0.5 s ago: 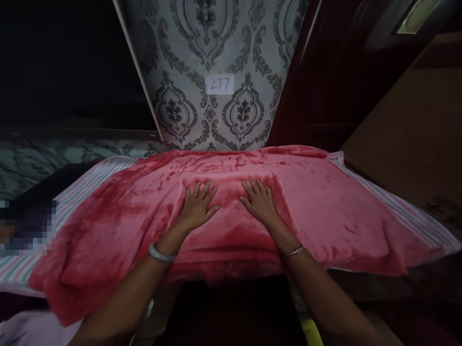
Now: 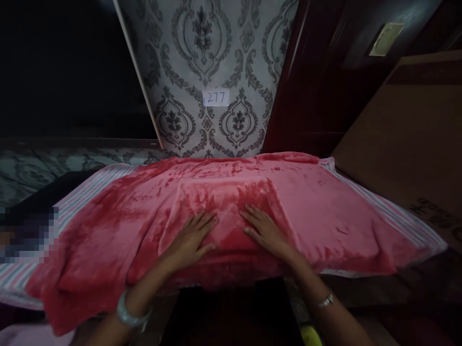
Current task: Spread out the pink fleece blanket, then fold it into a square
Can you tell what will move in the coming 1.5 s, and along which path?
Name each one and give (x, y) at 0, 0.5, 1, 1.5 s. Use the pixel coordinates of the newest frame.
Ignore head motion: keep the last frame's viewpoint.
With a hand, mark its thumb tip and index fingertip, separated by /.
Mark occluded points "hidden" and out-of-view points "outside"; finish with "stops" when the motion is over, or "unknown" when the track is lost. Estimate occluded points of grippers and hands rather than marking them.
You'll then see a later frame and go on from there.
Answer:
left hand: (212, 243)/(217, 217) (193, 248)/(215, 231) (185, 254)/(195, 234) (209, 240)/(217, 221)
right hand: (244, 228)/(238, 211) (262, 244)/(243, 227) (266, 253)/(257, 234) (261, 232)/(253, 215)

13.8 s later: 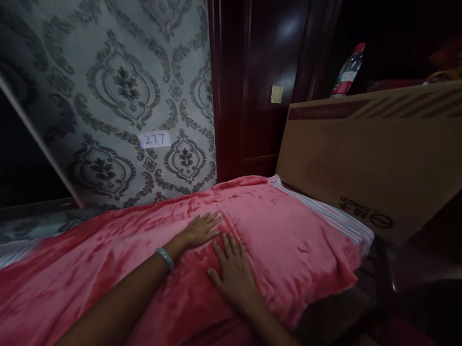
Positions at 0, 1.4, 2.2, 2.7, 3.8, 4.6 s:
left hand: (219, 233)/(221, 217) (134, 284)/(137, 257) outside/(145, 318) outside/(144, 341) outside/(157, 328) (192, 345)/(187, 316)
right hand: (206, 271)/(214, 242) (207, 269)/(209, 246) (167, 297)/(162, 273) (98, 304)/(101, 277) (136, 284)/(134, 262) (148, 249)/(152, 236)

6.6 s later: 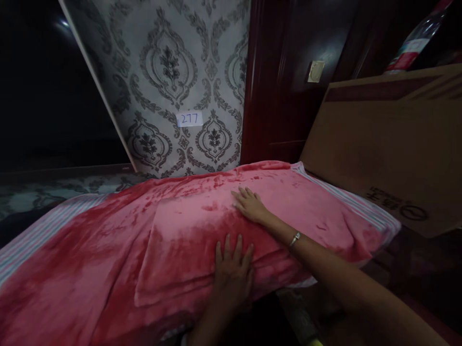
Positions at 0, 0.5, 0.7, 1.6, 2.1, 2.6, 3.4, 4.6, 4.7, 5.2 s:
left hand: (255, 266)/(253, 245) (252, 280)/(256, 259) (219, 268)/(227, 248) (194, 263)/(193, 242) (178, 271)/(183, 250) (205, 269)/(214, 251) (213, 203)/(212, 195) (244, 193)/(244, 189) (244, 192)/(243, 189) (242, 198)/(242, 193)
right hand: (232, 203)/(232, 192) (236, 218)/(235, 205) (234, 222)/(232, 207) (231, 242)/(225, 223) (241, 246)/(234, 228) (230, 251)/(222, 235) (202, 264)/(193, 239) (232, 246)/(226, 224) (233, 246)/(226, 224) (235, 243)/(228, 225)

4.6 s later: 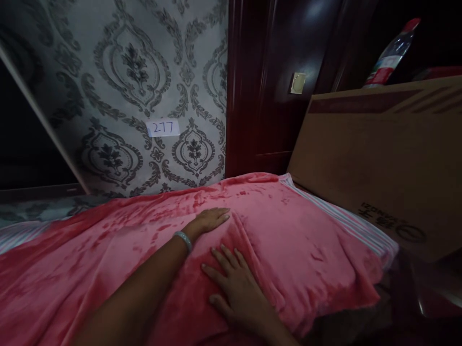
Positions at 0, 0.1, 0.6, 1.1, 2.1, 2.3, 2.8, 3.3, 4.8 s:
small pink fleece blanket: (177, 274) (177, 274) (177, 274) (177, 274) (177, 274) (177, 274) (177, 274) (177, 274) (186, 270)
left hand: (228, 217)/(228, 210) (228, 215)/(228, 210) (224, 225)/(225, 216) (181, 246)/(189, 231) (136, 283)/(148, 253) (134, 295)/(146, 265) (112, 302)/(122, 273) outside (67, 224)/(78, 216)
right hand: (208, 301)/(202, 266) (208, 302)/(202, 266) (213, 294)/(204, 266) (151, 323)/(146, 287) (148, 338)/(142, 298) outside/(134, 306) (213, 309)/(203, 287) (282, 295)/(266, 261) (245, 178)/(243, 175)

